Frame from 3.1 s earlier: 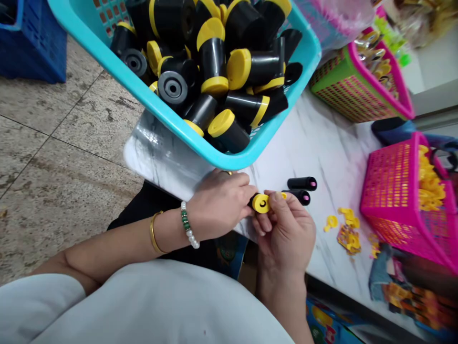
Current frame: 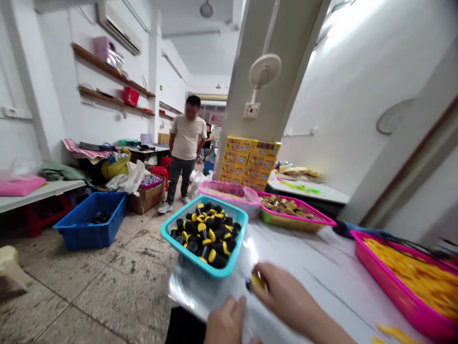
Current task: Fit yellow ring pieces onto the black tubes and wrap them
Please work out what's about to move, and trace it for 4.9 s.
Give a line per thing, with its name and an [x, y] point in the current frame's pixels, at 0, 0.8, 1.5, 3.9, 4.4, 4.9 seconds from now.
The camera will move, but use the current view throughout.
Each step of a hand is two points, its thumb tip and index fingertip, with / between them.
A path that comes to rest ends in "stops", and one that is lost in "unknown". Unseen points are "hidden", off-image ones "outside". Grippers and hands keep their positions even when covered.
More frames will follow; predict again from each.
yellow ring piece: outside outside [321, 321] hidden hidden hidden
left hand: outside/[248, 304] [253, 332]/[252, 319] [299, 322]/[290, 297] unknown
right hand: [251, 280]/[253, 283] outside [319, 321]/[314, 324] unknown

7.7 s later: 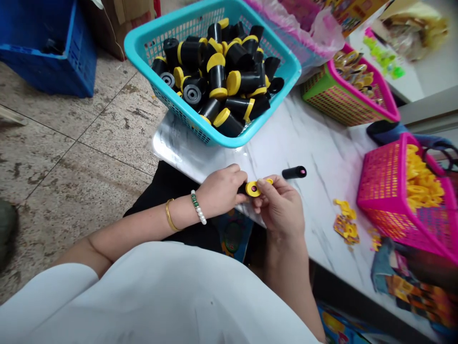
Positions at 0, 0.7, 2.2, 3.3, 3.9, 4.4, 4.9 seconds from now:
black tube with pink tip: [294, 173] [294, 173] [294, 173] [294, 173] [285, 168] [271, 165] [243, 176]
left hand: [246, 196]/[243, 188] [259, 189]/[255, 190] [257, 195]/[258, 187] [250, 193]/[253, 176] [269, 189]/[277, 161] [280, 175]/[285, 169] [253, 186]/[255, 174]
right hand: [258, 180]/[263, 189] [263, 179]/[263, 187] [271, 186]/[253, 179] [385, 130]/[389, 120] [303, 170]/[301, 166] [296, 179]/[296, 175] [346, 224]/[349, 220]

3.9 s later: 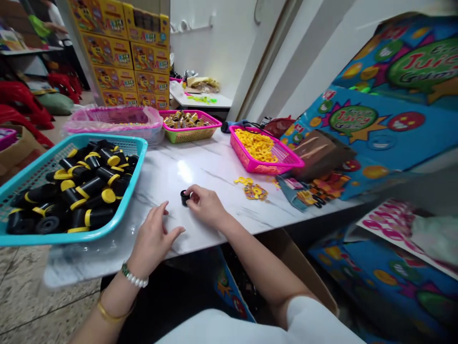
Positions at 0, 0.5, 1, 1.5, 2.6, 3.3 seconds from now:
black tube with pink tip: [185, 198] [176, 203] [165, 226] [168, 225] [173, 225] [169, 229]
left hand: [179, 224]/[170, 203] [181, 208]/[183, 200] [170, 231]/[165, 222] [171, 233]/[167, 224] [169, 234]/[168, 229] [172, 233]/[167, 224]
right hand: [187, 196]/[186, 194] [188, 203]/[186, 202] [248, 196]/[249, 192] [201, 208]/[199, 206] [160, 218]/[165, 220] [162, 217]/[167, 213]

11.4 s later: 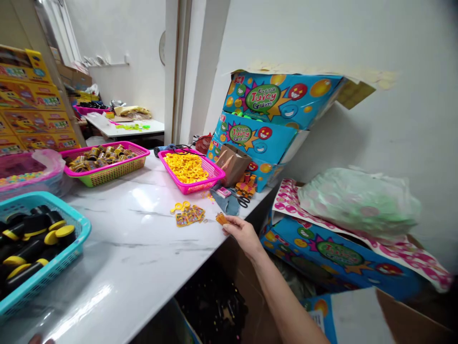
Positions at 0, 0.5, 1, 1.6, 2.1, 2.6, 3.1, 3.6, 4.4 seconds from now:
stack of orange wrappers: [223, 220] [228, 196] [206, 202] stops
loose bunch of printed wrappers: [190, 216] [190, 216] [190, 216] [189, 215] [193, 214] [186, 214] [177, 224] [138, 258] [132, 267]
right hand: [223, 225]/[222, 218] [224, 204]/[230, 198] unknown

